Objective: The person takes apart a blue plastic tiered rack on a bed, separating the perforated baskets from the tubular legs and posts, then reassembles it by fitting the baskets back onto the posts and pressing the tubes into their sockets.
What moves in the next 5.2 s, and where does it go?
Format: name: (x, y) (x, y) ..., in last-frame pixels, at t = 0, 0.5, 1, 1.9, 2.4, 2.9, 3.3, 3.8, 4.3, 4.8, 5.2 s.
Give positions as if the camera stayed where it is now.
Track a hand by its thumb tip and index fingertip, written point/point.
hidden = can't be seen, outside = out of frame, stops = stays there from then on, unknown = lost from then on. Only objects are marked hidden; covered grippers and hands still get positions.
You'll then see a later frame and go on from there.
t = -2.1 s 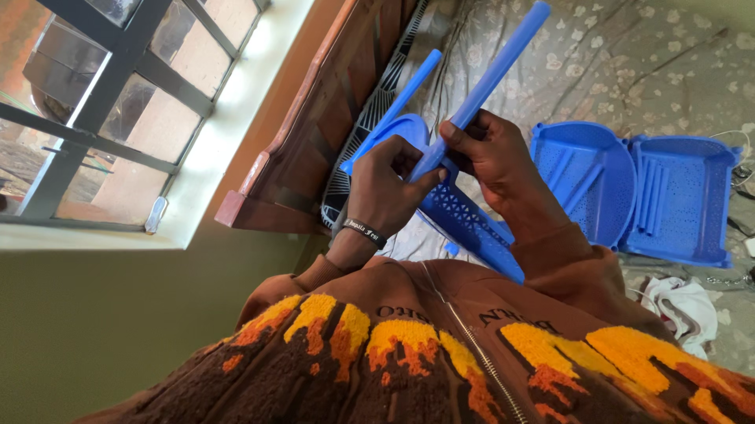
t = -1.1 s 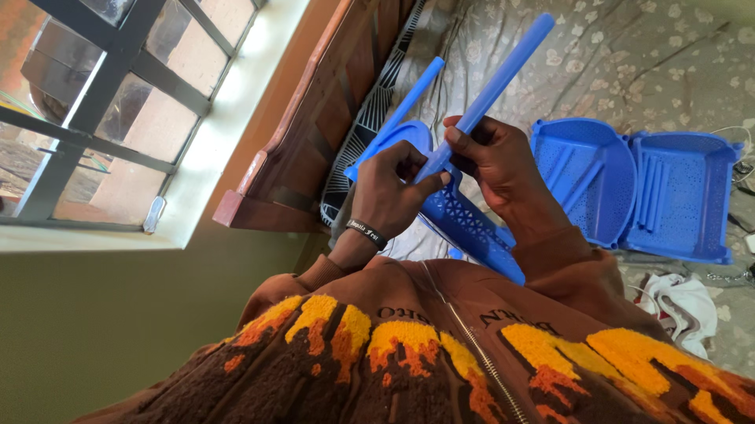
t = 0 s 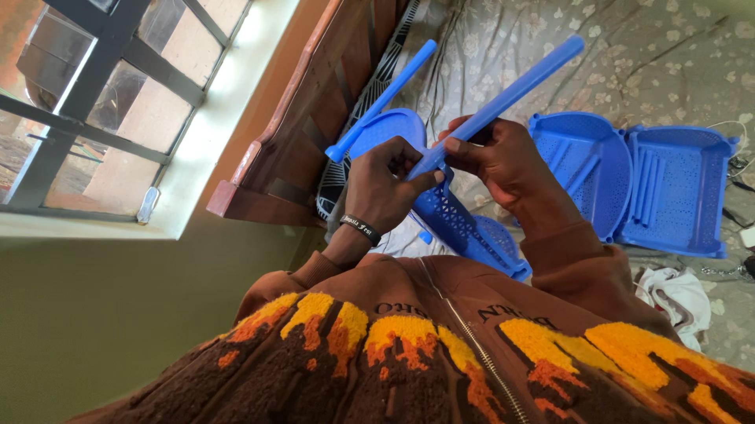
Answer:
blue perforated basket with feet: (448, 214) (459, 213) (443, 165) (475, 194) (489, 199) (475, 197) (492, 181) (484, 150) (490, 158) (451, 152) (450, 154)
blue plastic tube: (505, 100) (521, 91) (595, 117) (578, 204) (584, 196) (592, 185) stops
blue plastic tube: (389, 91) (404, 101) (339, 106) (397, 106) (438, 95) (428, 87) (430, 79) (404, 59) (481, 62) (470, 65) (451, 65)
short blue plastic foot: (336, 152) hidden hidden (368, 171) (397, 156) (382, 154) (403, 138) (416, 116) (434, 88) (393, 96) (374, 105)
left hand: (441, 178)/(414, 170) (435, 172)/(413, 168) (405, 151)/(381, 154) (439, 171)/(425, 164) (460, 178)/(447, 168) (459, 175)/(447, 165) (438, 166)/(414, 186) (393, 161)/(383, 164) (457, 191)/(439, 182) (450, 180)/(437, 169) (423, 129)/(403, 107)
right hand: (452, 142)/(453, 128) (463, 144)/(466, 109) (520, 161)/(531, 135) (569, 230)/(568, 223) (570, 211)/(558, 212) (566, 215)/(556, 214) (599, 207)/(587, 203) (612, 154)/(598, 152) (470, 136)/(462, 139) (470, 177)/(469, 155) (455, 189)/(453, 164)

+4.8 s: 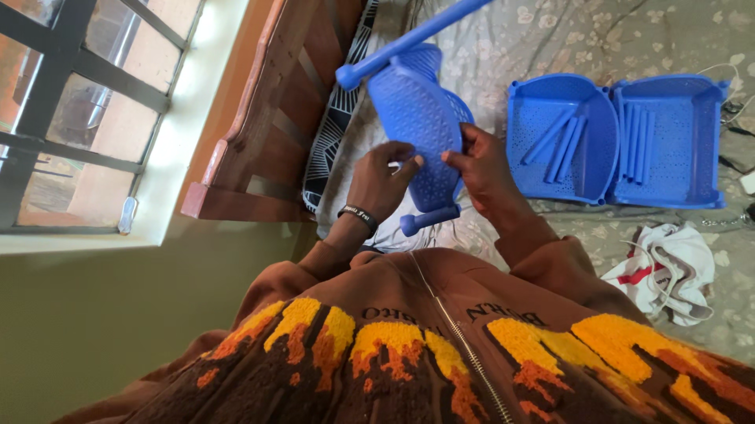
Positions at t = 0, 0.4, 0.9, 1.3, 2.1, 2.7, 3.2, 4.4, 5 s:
blue perforated basket with feet: (419, 130) (415, 133) (417, 137) (425, 152) (414, 126) (453, 157) (453, 163) stops
blue plastic tube: (427, 32) (405, 35) (411, 38) (484, 57) (489, 52) (540, 50) (512, 57) (531, 61) (531, 64)
short blue plastic foot: (349, 75) (328, 88) (350, 93) (383, 115) (378, 121) (413, 147) (399, 145) hidden hidden
left hand: (418, 160)/(406, 149) (383, 109)/(359, 87) (375, 92)/(362, 73) (405, 116)/(397, 94) (402, 123)/(390, 97) (448, 145)/(439, 116) (435, 142)/(422, 113) (433, 149)/(424, 120) (432, 150)/(423, 123)
right hand: (441, 155)/(439, 130) (426, 169)/(422, 143) (438, 177)/(435, 147) (438, 81)/(437, 80) (441, 77)/(438, 68) (523, 18)/(529, 67) (463, 73)/(463, 91) (463, 108)/(458, 104) (458, 117)/(453, 107)

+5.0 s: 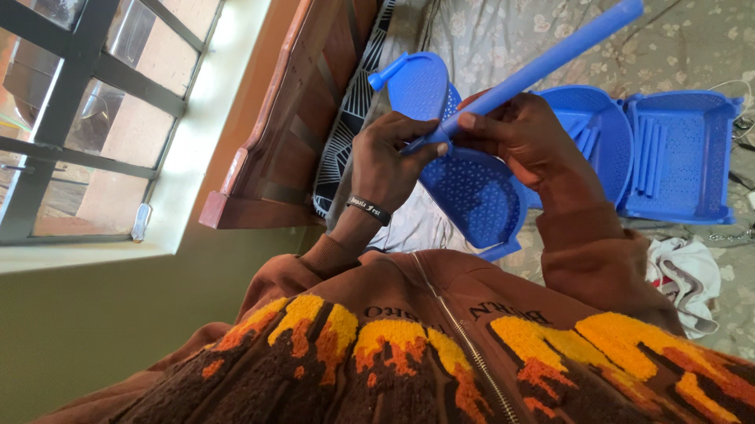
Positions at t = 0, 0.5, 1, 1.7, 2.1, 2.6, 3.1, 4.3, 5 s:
blue plastic tube: (540, 68) (539, 73) (536, 74) (534, 75) (532, 72) (529, 76) (535, 77) (542, 83) (542, 86)
right hand: (467, 119)/(463, 110) (467, 126)/(463, 110) (453, 135)/(453, 119) (456, 131)/(458, 118) (470, 109)/(470, 113) (477, 107)/(475, 113) (479, 114)/(475, 107) (484, 129)/(479, 113) (480, 123)/(475, 111)

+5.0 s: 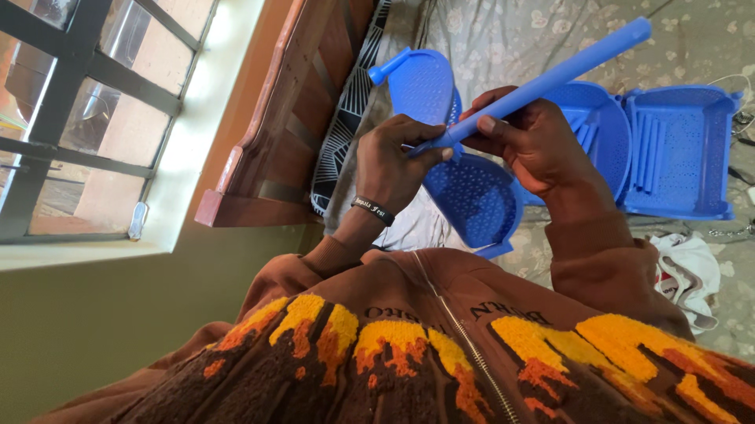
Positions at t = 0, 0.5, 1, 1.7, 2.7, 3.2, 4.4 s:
blue perforated basket with feet: (455, 167) (452, 168) (453, 171) (456, 171) (459, 177) (454, 160) (489, 138)
blue plastic tube: (547, 82) (544, 88) (536, 85) (535, 80) (553, 84) (574, 146) (541, 172)
left hand: (447, 156)/(441, 127) (445, 158)/(438, 132) (442, 156)/(435, 131) (442, 156)/(433, 130) (439, 155)/(428, 129) (401, 134)/(385, 122) (428, 144)/(417, 136)
right hand: (484, 120)/(479, 108) (479, 125)/(478, 112) (467, 132)/(464, 119) (473, 127)/(475, 102) (494, 116)/(499, 86) (582, 140)/(575, 141) (536, 186)/(542, 185)

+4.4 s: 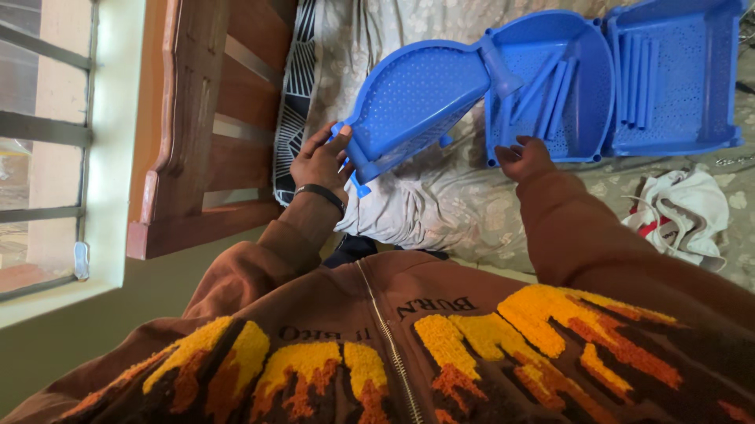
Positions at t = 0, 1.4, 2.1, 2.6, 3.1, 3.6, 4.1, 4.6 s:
blue perforated basket with feet: (415, 106) (330, 105) (326, 142) (287, 114) (292, 138) (286, 138) (289, 145) (281, 141)
short blue plastic foot: (366, 171) (380, 107) (405, 76) (389, 79) (373, 76) (372, 83) stops
left hand: (347, 131)/(336, 122) (326, 111)/(301, 92) (316, 106)/(334, 121) (304, 119)/(321, 126) (282, 115)/(308, 131) (272, 117)/(303, 121) (268, 113)/(302, 111) (267, 113)/(294, 105)
right hand: (502, 136)/(510, 131) (366, 100)/(371, 90) (362, 41)/(400, 88) (360, 52)/(387, 99) (338, 67)/(366, 88) (339, 83)/(359, 97) (377, 48)/(387, 100) (377, 66)/(384, 100)

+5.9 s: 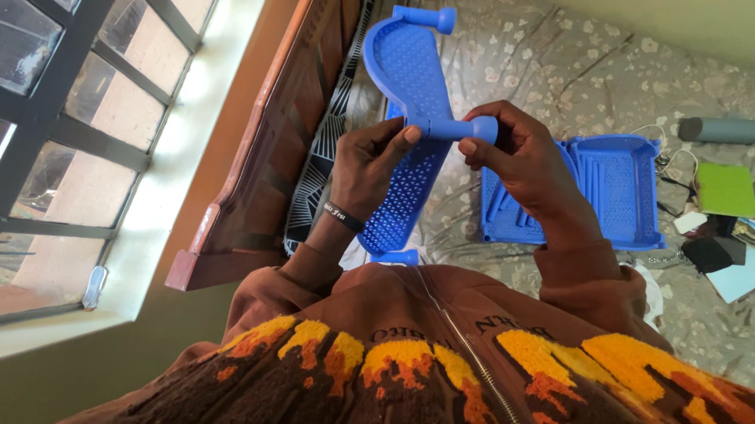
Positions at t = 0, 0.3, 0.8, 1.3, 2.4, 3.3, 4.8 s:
blue perforated basket with feet: (408, 144) (408, 152) (405, 150) (403, 151) (400, 153) (392, 150) (391, 154)
short blue plastic foot: (477, 130) (473, 142) (470, 139) (467, 134) (459, 125) (441, 103) (436, 104)
left hand: (417, 129)/(417, 127) (417, 133)/(415, 134) (414, 132)/(411, 130) (409, 128)/(407, 125) (390, 125)/(397, 123) (366, 120)/(383, 117) (367, 118)/(382, 120)
right hand: (467, 142)/(466, 126) (481, 121)/(465, 144) (486, 121)/(468, 147) (485, 130)/(467, 148) (463, 114)/(457, 138) (447, 103)/(445, 99) (438, 123)/(442, 96)

